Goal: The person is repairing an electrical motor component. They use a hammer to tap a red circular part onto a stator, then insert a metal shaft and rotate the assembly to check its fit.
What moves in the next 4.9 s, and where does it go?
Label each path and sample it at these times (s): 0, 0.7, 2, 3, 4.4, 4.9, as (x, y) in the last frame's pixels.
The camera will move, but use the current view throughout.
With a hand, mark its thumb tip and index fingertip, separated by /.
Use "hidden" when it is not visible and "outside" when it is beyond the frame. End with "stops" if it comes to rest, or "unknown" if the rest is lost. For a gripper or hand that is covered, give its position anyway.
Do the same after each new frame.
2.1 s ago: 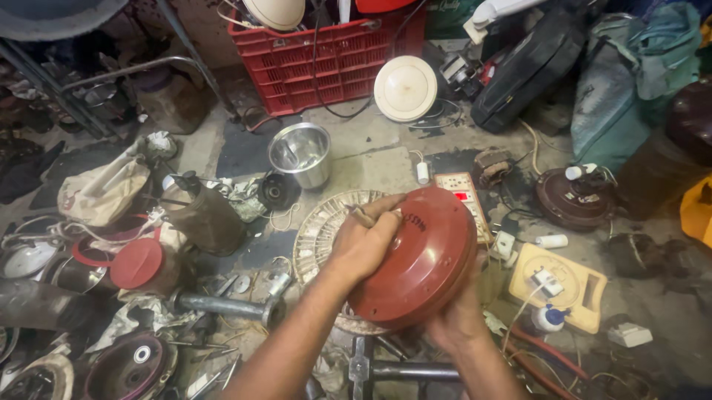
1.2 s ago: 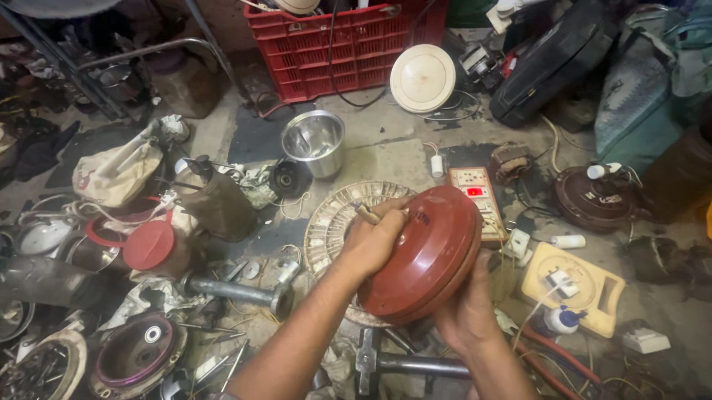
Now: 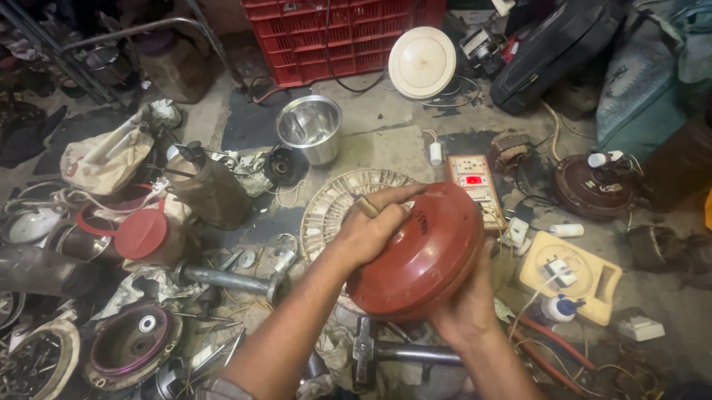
red circular fan motor housing: (417, 251) (387, 243) (376, 249) (378, 252) (384, 250) (366, 314)
left hand: (405, 210)/(420, 189) (379, 224)/(363, 185) (370, 247)/(385, 197) (367, 239)/(353, 196) (360, 248)/(330, 207) (281, 299)/(322, 279)
right hand: (495, 242)/(437, 216) (465, 225)/(426, 215) (451, 225)/(409, 219) (447, 231)/(411, 224) (435, 240)/(423, 227) (428, 280)/(411, 260)

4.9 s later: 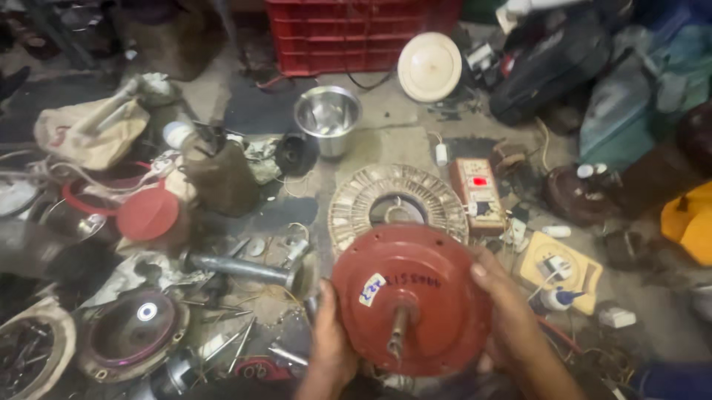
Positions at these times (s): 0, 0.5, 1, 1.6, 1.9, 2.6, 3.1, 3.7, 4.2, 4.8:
red circular fan motor housing: (408, 302) (407, 337) (412, 337) (410, 337) (414, 339) (429, 352) (438, 369) (441, 374) (433, 358) (411, 320)
left hand: (321, 287)/(356, 269) (319, 313)/(365, 303) (325, 313)/(369, 299) (330, 313)/(373, 301) (335, 313)/(378, 303) (348, 315)/(390, 311) (359, 322)/(404, 323) (365, 325)/(411, 324) (362, 324)/(402, 322) (341, 291)/(359, 285)
right hand: (476, 270)/(453, 253) (490, 304)/(448, 272) (496, 291)/(457, 277) (492, 313)/(460, 282) (493, 303)/(464, 286) (486, 284)/(486, 304) (453, 288)/(464, 308) (424, 299)/(469, 303) (477, 308)/(470, 305) (481, 290)/(465, 298)

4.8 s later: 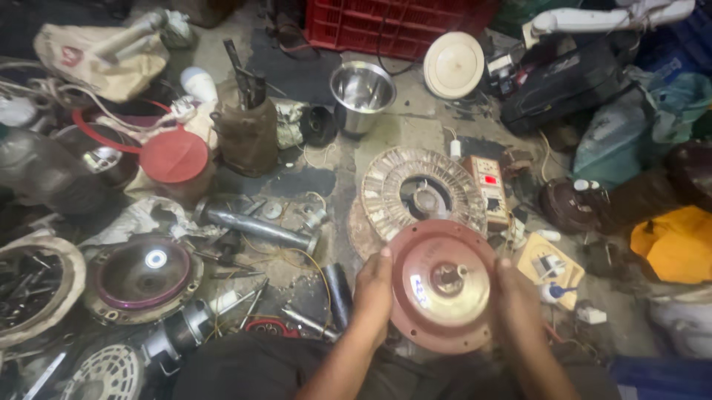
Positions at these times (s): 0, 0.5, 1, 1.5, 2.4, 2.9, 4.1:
red circular fan motor housing: (442, 286) (428, 209) (430, 217) (288, 268) (323, 272) hidden hidden
steel-handled hammer: hidden (431, 312) (431, 312) (414, 314) (387, 282) (408, 252) (414, 253)
left hand: (387, 251)/(397, 249) (390, 180)/(383, 172) (435, 197)/(408, 162) (314, 262)/(317, 231) (339, 271)/(339, 244) unknown
right hand: (506, 265)/(487, 272) (470, 184)/(461, 190) (463, 286)/(455, 281) (427, 325)/(431, 312) (379, 297)/(389, 272) (413, 271)/(412, 277) (416, 288)/(419, 276)

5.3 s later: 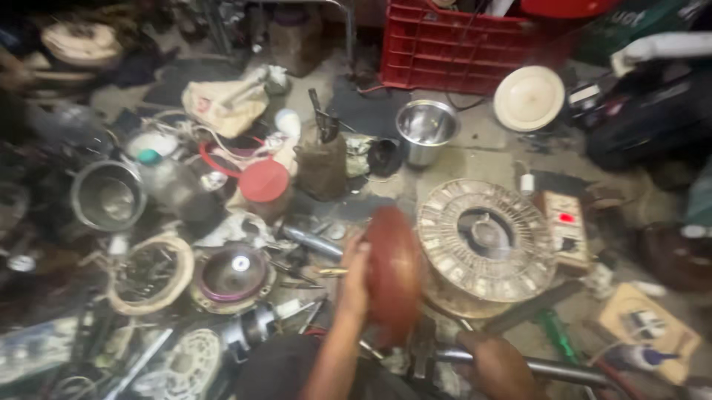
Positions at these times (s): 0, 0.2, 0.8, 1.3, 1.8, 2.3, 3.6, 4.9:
red circular fan motor housing: hidden (430, 273) (489, 230) (482, 234) (484, 232) (485, 218) (489, 221) (482, 222)
steel-handled hammer: (454, 356) (441, 349) stops
right hand: (458, 369)/(452, 345) (466, 339)/(461, 323) (531, 243)/(524, 245) (533, 240)/(526, 250) (538, 235)/(536, 243) (486, 278)/(483, 267) (482, 268)/(485, 262) (473, 267)/(474, 260)

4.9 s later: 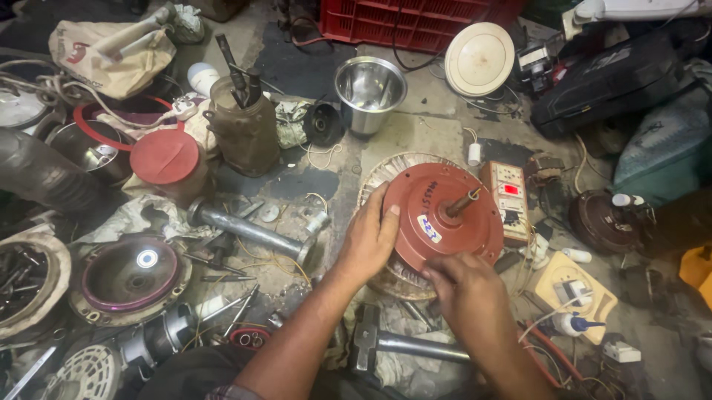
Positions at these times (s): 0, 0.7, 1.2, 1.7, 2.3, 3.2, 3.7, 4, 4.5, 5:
right hand: (430, 274)/(432, 265) (437, 272)/(434, 258) (441, 276)/(433, 258) (443, 277)/(437, 262) (438, 276)/(433, 262) (449, 275)/(447, 262) (442, 273)/(443, 261) (441, 274)/(442, 262) (437, 273)/(442, 261) (448, 271)/(453, 260)

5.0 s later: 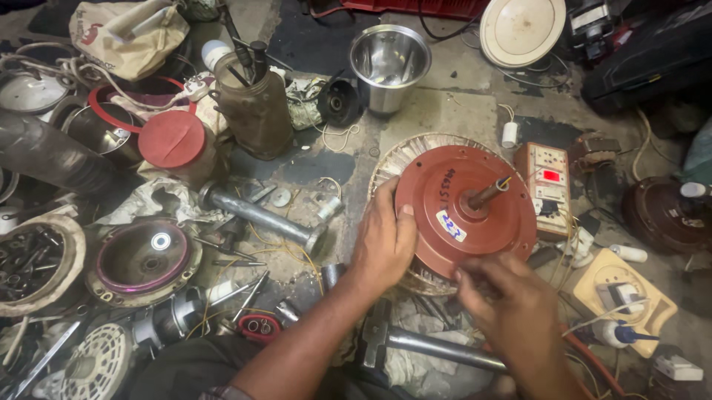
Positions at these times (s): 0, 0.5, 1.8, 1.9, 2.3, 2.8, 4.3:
flanged steel pipe: (261, 217) (261, 217) (261, 217) (261, 217) (261, 217) (261, 217) (309, 165)
left hand: (405, 208)/(396, 178) (407, 208)/(395, 177) (406, 208)/(396, 177) (406, 208)/(396, 177) (404, 207)/(395, 177) (409, 210)/(394, 177) (308, 168)/(318, 153)
right hand: (459, 276)/(466, 264) (461, 279)/(468, 265) (453, 280)/(465, 269) (454, 279)/(466, 268) (453, 279)/(466, 272) (454, 276)/(472, 274) (465, 258)/(477, 258)

